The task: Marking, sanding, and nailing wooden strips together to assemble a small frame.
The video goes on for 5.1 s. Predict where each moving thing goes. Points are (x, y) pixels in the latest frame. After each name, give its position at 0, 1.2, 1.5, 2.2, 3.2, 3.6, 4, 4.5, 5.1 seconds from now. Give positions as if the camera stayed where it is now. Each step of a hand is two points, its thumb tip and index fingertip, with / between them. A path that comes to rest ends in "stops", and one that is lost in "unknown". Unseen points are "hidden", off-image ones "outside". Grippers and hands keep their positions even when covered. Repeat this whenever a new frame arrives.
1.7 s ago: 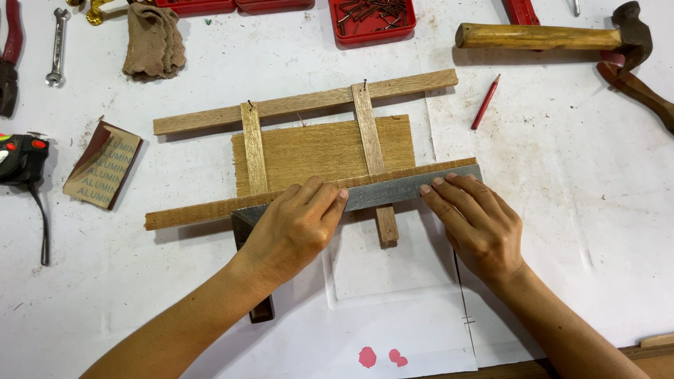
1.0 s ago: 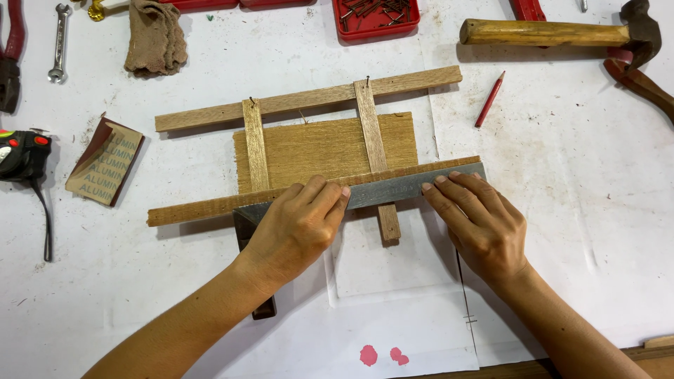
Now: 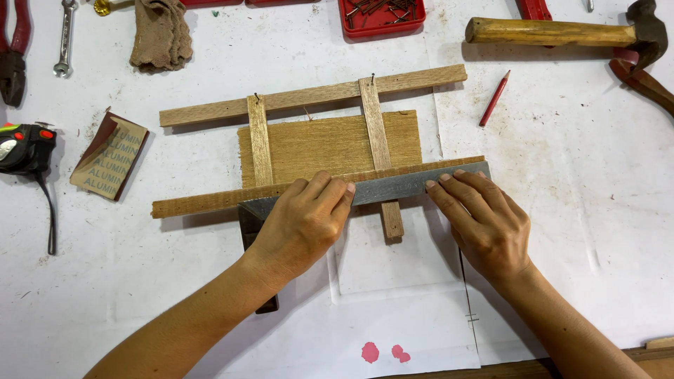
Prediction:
metal try square: (358, 193) (364, 189) (365, 188) (364, 190) (366, 189) (368, 188) (375, 182) stops
red pencil: (495, 99) (495, 99) (495, 99) (495, 99) (495, 99) (495, 99) (495, 99) (492, 83) (489, 65)
long brown wooden strip: (320, 185) (325, 190) (327, 189) (328, 188) (330, 185) (333, 185) (338, 186) (326, 195) (326, 195)
left hand: (341, 198)/(342, 195) (339, 196)/(352, 187) (338, 196)/(352, 183) (344, 198)/(351, 187) (339, 198)/(352, 183) (333, 196)/(353, 180) (385, 212)/(388, 181) (489, 94)/(495, 96) (485, 77)/(514, 45)
right hand: (448, 193)/(433, 184) (455, 192)/(441, 182) (453, 192)/(440, 184) (454, 189)/(439, 183) (448, 189)/(439, 181) (450, 192)/(441, 181) (446, 202)/(438, 181) (531, 122)/(521, 102) (516, 115)/(516, 86)

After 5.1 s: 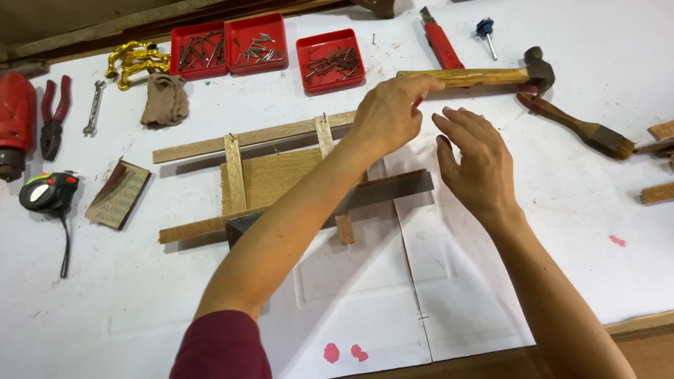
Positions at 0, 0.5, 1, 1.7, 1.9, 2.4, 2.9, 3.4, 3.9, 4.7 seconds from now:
metal try square: (339, 200) (339, 200) (331, 216) (332, 216) (333, 215) (332, 213) (335, 212) stops
red pencil: (417, 102) (320, 190) (320, 213) (320, 216) (321, 216) (319, 216) (319, 217) (312, 195) (325, 184) (326, 184)
long brown wooden strip: (282, 207) (282, 207) (287, 214) (291, 216) (292, 214) (291, 213) (296, 212) stops
left hand: (418, 111)/(436, 86) (337, 203)/(334, 178) (332, 234)/(329, 205) (329, 234)/(330, 212) (330, 233)/(330, 212) (328, 231)/(328, 212) (327, 230)/(328, 212) (328, 194)/(337, 188) (336, 191)/(345, 188) (341, 192)/(343, 192)
right hand: (442, 140)/(436, 117) (362, 219)/(359, 185) (362, 225)/(357, 191) (362, 225)/(356, 193) (362, 224)/(356, 193) (360, 222)/(355, 190) stops

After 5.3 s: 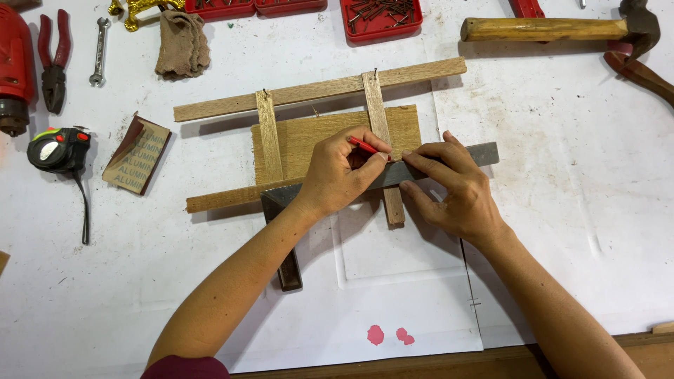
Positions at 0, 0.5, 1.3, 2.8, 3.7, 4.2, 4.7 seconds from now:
right hand: (405, 186)/(405, 157) (405, 186)/(405, 158) (405, 187)/(405, 158) (414, 189)/(411, 171) stops

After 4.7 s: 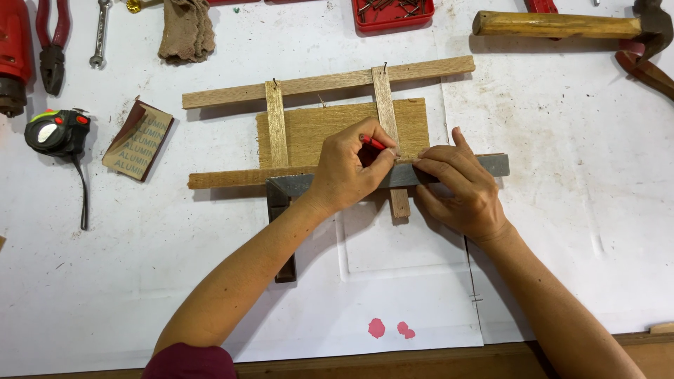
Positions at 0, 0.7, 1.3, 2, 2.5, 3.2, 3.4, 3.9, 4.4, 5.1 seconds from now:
metal try square: (385, 177) (384, 176) (375, 172) (331, 217) (331, 217) (331, 217) (331, 217) (348, 194) (345, 188) (597, 155)
red pencil: (377, 144) (374, 139) (350, 162) (136, 162) (104, 121) stops
long brown wooden strip: (348, 172) (345, 171) (330, 182) stops
left hand: (394, 150)/(389, 152) (392, 144)/(388, 146) (354, 184)/(361, 170) (144, 169)/(132, 156) (108, 138)/(110, 133) (130, 139)/(124, 124) (182, 149)/(169, 119) (317, 205)/(316, 166) (308, 181)/(317, 173) (507, 127)/(515, 110)
right hand: (418, 182)/(417, 165) (416, 182)/(415, 164) (403, 187)/(398, 157) (181, 198)/(137, 165) (134, 161)/(90, 131) (151, 151)/(117, 118) (205, 163)/(170, 119) (340, 210)/(321, 166) (347, 190)/(332, 170) (558, 153)/(560, 118)

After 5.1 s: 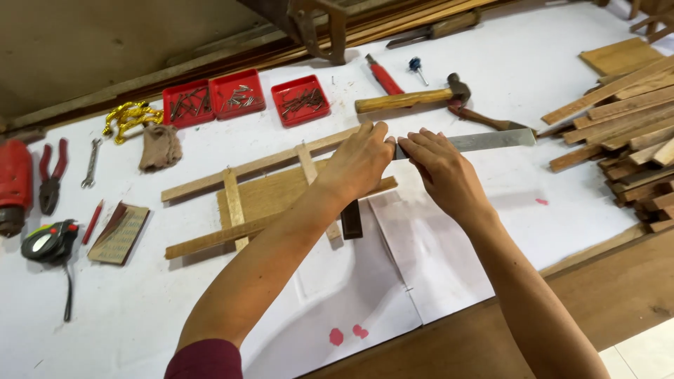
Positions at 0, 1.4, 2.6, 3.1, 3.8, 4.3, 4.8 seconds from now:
metal try square: (421, 147) (470, 122) (420, 126) stops
left hand: (383, 153)/(386, 144) (435, 128)/(434, 127) (313, 164)/(311, 152) (282, 214)/(278, 196) (271, 224)/(272, 210) (306, 179)/(304, 164) (296, 117)/(305, 107)
right hand: (412, 157)/(402, 138) (459, 132)/(448, 115) (318, 159)/(311, 147) (315, 196)/(300, 175) (326, 204)/(319, 192) (323, 175)/(311, 160) (328, 108)/(311, 104)

